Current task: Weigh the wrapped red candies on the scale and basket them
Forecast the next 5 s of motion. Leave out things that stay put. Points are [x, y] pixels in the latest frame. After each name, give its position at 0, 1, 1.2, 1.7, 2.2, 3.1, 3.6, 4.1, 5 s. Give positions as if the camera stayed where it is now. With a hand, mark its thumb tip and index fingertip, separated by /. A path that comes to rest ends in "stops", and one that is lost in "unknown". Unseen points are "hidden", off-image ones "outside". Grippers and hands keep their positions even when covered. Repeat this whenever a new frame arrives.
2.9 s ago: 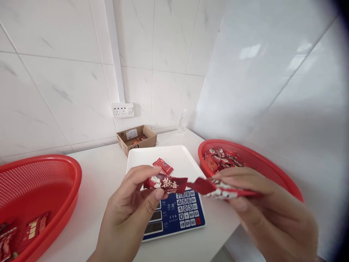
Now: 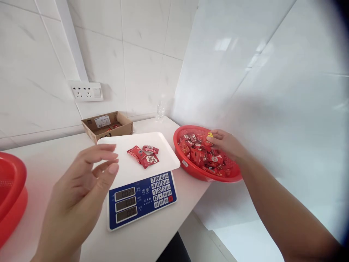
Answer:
large red packet with yellow characters: [211, 137] [136, 173] [139, 178] [131, 187] [127, 185] [139, 160] stops
red packet with white flowers: hidden hidden hidden hidden hidden hidden hidden [215, 139] [146, 176]
right hand: [203, 138]/[208, 137] [148, 172]/[147, 168] [152, 177]/[149, 172] [155, 187]/[137, 178] [153, 189]/[143, 170] [201, 153]/[200, 151] [204, 162]/[203, 158] [206, 138]/[207, 138] [177, 145]/[178, 154]

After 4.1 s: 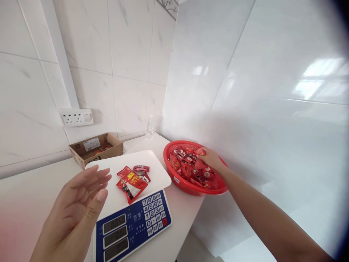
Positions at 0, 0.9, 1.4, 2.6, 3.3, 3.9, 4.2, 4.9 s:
red packet with white flowers: [201, 153] [140, 197] [144, 202] [131, 204] [134, 210] [135, 205] [132, 209] [141, 211]
pair of small orange-red candies: hidden [158, 177] [158, 209] [156, 215] [154, 204] [158, 210] [157, 214] [162, 213]
right hand: [193, 153]/[194, 152] [159, 166]/[163, 173] [152, 196]/[144, 190] [139, 209]/[142, 209] [139, 199]/[138, 194] [142, 200]/[153, 214] [143, 206]/[147, 216] [142, 206]/[160, 216]

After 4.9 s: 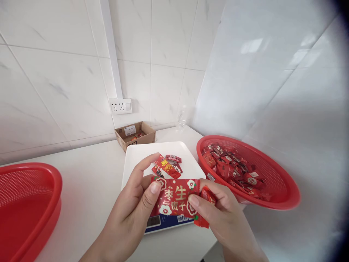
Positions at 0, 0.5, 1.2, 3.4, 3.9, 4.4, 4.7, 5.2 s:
red packet with white flowers: [176, 197] [186, 185] [222, 171] stops
pair of small orange-red candies: [205, 207] [211, 203] [233, 174] hidden hidden [226, 166] [205, 184] [197, 192]
dark red candy with cream label: hidden hidden hidden hidden hidden [208, 157] [188, 180] [176, 190]
left hand: [158, 175]/[158, 156] [146, 169]/[141, 151] [163, 173]/[166, 164] unknown
right hand: [183, 193]/[200, 208] [194, 184]/[198, 194] [225, 169]/[224, 165] [232, 163]/[233, 162] [212, 153]/[213, 150] [214, 150]/[209, 155] [193, 172]/[192, 177] [188, 181]/[180, 183]

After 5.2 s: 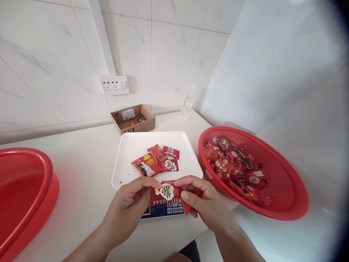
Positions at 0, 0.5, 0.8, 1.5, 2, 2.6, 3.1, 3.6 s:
large red packet with yellow characters: [147, 165] [147, 165] [147, 165] [147, 165] [147, 165] [147, 165] [134, 153] [150, 154]
pair of small orange-red candies: [187, 204] [185, 176] [190, 174] [228, 177] hidden hidden hidden hidden
dark red candy with cream label: [166, 192] [170, 164] [169, 154] stops
red plastic basket: [15, 195] [15, 195] [15, 195] [15, 195] [23, 187] [33, 177] stops
left hand: [152, 187]/[158, 188] [133, 183]/[137, 177] [134, 185]/[138, 180] [148, 181]/[152, 169] unknown
right hand: [178, 192]/[171, 187] [177, 168]/[172, 161] [187, 166]/[183, 161] [216, 168]/[213, 163] stops

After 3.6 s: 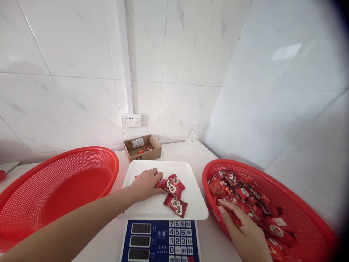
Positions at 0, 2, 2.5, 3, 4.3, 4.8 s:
large red packet with yellow characters: [155, 183] hidden [37, 222] stops
pair of small orange-red candies: hidden hidden hidden [186, 197] [164, 199] [164, 199]
dark red candy with cream label: [174, 186] [122, 174] hidden hidden hidden hidden
left hand: [163, 189]/[161, 181] [126, 170]/[124, 175] unknown
right hand: [221, 208]/[217, 202] [222, 208]/[217, 202] [221, 210]/[220, 205] [180, 195]/[175, 185] [246, 226]/[246, 219] [250, 206]/[250, 204]

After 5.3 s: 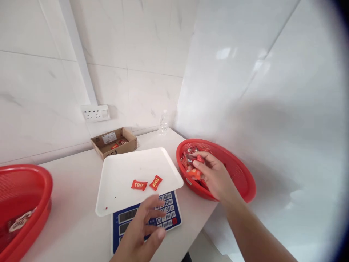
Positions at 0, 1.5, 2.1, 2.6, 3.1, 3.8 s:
red candy with round white logo: hidden [119, 179] [123, 183] [142, 196] [149, 186] [148, 188]
small orange-red candy: [195, 174] [103, 173] [107, 177] [129, 186] [105, 177] [127, 183]
small maroon and silver candy: [190, 159] [147, 175] stops
small red candy: [200, 160] [162, 174] [157, 179] [157, 176] stops
right hand: [191, 159]/[191, 156] [160, 173]/[160, 164] [157, 179]/[156, 170] [151, 183]/[149, 183] [155, 185]/[150, 180] [160, 183]/[155, 179]

